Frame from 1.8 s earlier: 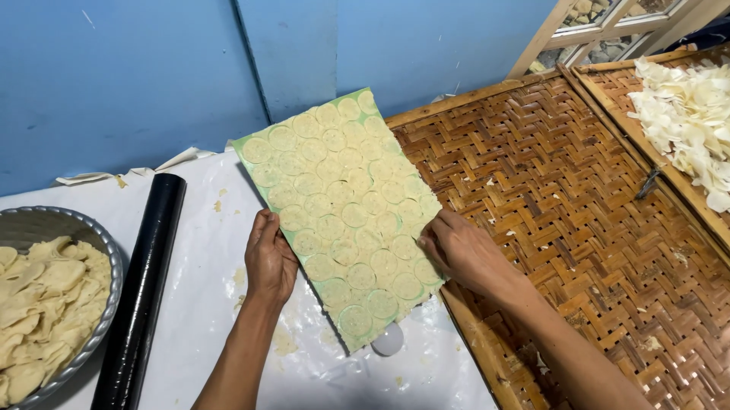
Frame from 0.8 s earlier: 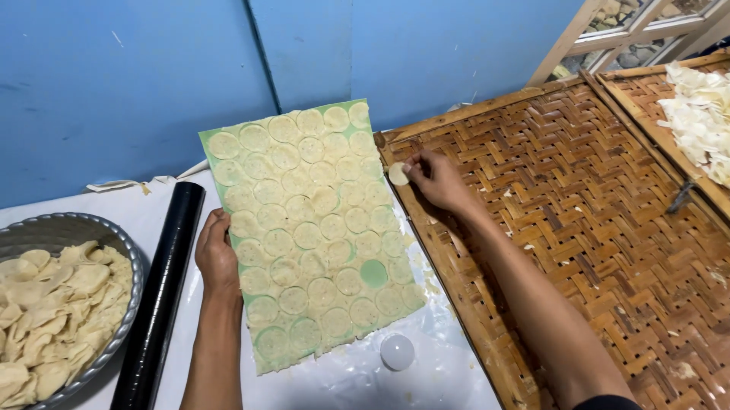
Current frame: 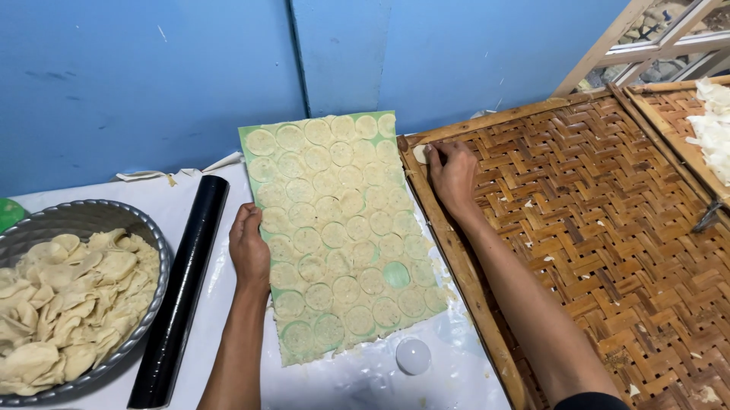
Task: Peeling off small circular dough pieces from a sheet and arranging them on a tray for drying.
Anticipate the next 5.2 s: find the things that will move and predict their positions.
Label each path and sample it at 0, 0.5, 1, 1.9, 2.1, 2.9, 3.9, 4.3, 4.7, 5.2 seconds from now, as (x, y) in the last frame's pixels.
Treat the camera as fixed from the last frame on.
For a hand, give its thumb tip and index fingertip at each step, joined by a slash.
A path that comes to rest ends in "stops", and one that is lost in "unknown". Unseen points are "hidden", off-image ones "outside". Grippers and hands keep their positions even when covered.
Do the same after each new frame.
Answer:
round dough piece: (366, 126) (365, 130) (365, 129) (441, 161) (440, 153) hidden (442, 148) stops
round dough piece: (343, 129) (343, 131) (342, 132) (349, 130) (351, 129) (348, 130) (353, 128) (418, 138) (453, 152) (457, 144)
right hand: (430, 150)/(430, 149) (398, 150)/(397, 141) (368, 133)/(371, 124) (447, 157)/(447, 153) (444, 150)/(444, 144) (421, 145)/(420, 136) (360, 127)/(367, 123) (426, 136)/(433, 133) (458, 149)/(462, 146) (467, 138)/(467, 136)

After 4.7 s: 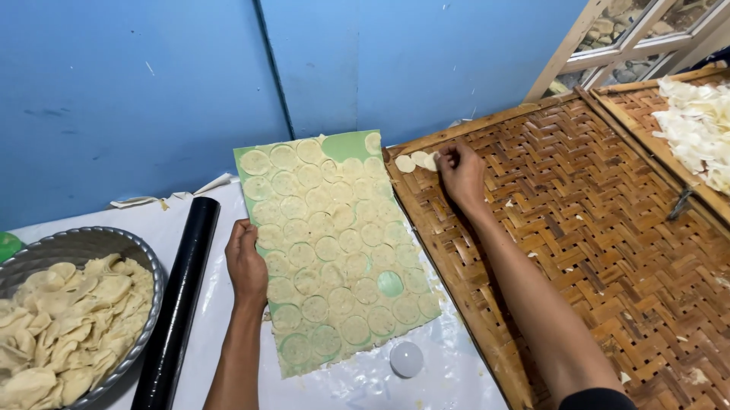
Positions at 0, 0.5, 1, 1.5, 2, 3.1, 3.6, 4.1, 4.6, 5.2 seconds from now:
round dough piece: (374, 166) (375, 168) (371, 167) (373, 168) (399, 162) (451, 147) stops
right hand: (435, 159)/(438, 155) (442, 148)/(443, 145) (381, 172)/(376, 162) (376, 170)/(379, 165) (408, 162)/(408, 156) (460, 145)/(460, 145) (460, 141)/(461, 143) (454, 140)/(455, 137) (374, 152)/(371, 138) (392, 143)/(398, 138)

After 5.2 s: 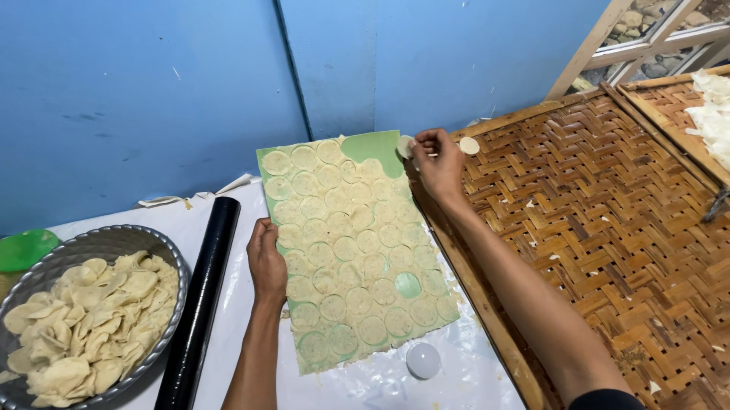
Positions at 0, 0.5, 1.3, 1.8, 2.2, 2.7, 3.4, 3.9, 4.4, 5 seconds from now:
round dough piece: (405, 147) (483, 149) (487, 143) stops
round dough piece: (371, 170) (373, 170) (374, 170) (374, 170) (373, 170) (375, 167) (480, 152) (506, 135) stops
right hand: (412, 144)/(417, 139) (494, 147)/(494, 143) (498, 135)/(500, 135) (412, 186)/(403, 171) (381, 175)/(381, 164) (378, 168)/(380, 164) (484, 156)/(484, 151) (515, 134)/(516, 132) (496, 134)/(502, 122) (346, 176)/(352, 166)

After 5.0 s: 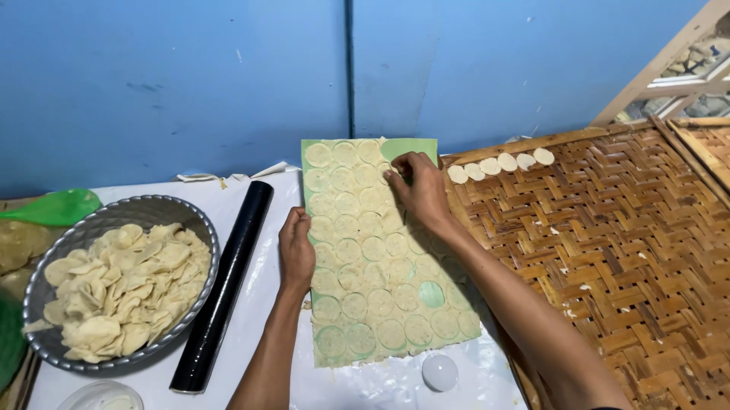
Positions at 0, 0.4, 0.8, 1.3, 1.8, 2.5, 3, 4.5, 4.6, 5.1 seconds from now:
round dough piece: (387, 173) (387, 174) (388, 173) (389, 173) (423, 173) (566, 160) (568, 152) stops
round dough piece: (370, 153) (369, 153) (369, 152) (371, 152) (374, 152) (388, 145) (384, 146) (371, 150) (372, 150) (402, 162)
right hand: (386, 176)/(394, 167) (417, 158)/(418, 154) (404, 170)/(407, 159) (392, 181)/(397, 173) (433, 173)/(433, 168) (576, 161)/(577, 159) (584, 150)/(590, 145) (377, 161)/(384, 155) (374, 159)/(379, 155) (409, 162)/(407, 157)

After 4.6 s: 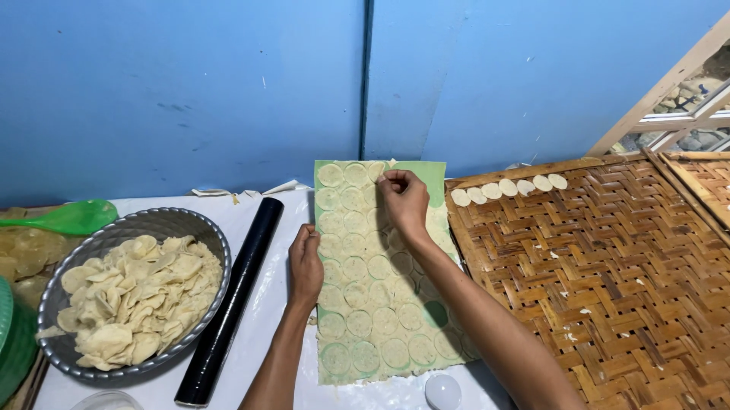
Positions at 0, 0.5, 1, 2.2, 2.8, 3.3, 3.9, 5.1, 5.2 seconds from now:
round dough piece: (379, 173) (405, 186) (548, 194) hidden (575, 179) stops
round dough piece: hidden hidden hidden (443, 218) (438, 220) (443, 221) (445, 215) (469, 213) (470, 212)
right hand: (380, 182)/(384, 178) (413, 185)/(411, 181) (561, 191)/(556, 190) (457, 199)/(460, 189) (450, 225)/(450, 218) (445, 226)/(452, 218) (451, 214)/(451, 210) (470, 214)/(474, 211) (473, 212)/(474, 210)

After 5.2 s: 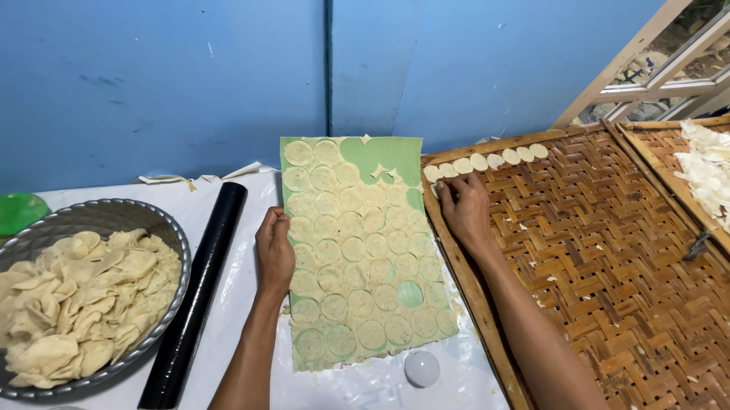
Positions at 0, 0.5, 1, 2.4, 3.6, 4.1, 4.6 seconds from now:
round dough piece: (397, 196) (393, 197) (396, 192) hidden (455, 189) stops
round dough piece: (374, 196) (371, 196) (373, 197) (374, 197) (371, 196) (371, 197) (388, 190)
right hand: (442, 188)/(442, 185) (402, 206)/(405, 201) (404, 193)/(409, 188) (427, 190)/(425, 184) (391, 206)/(391, 200) (378, 207)/(378, 192) (397, 197)/(398, 185)

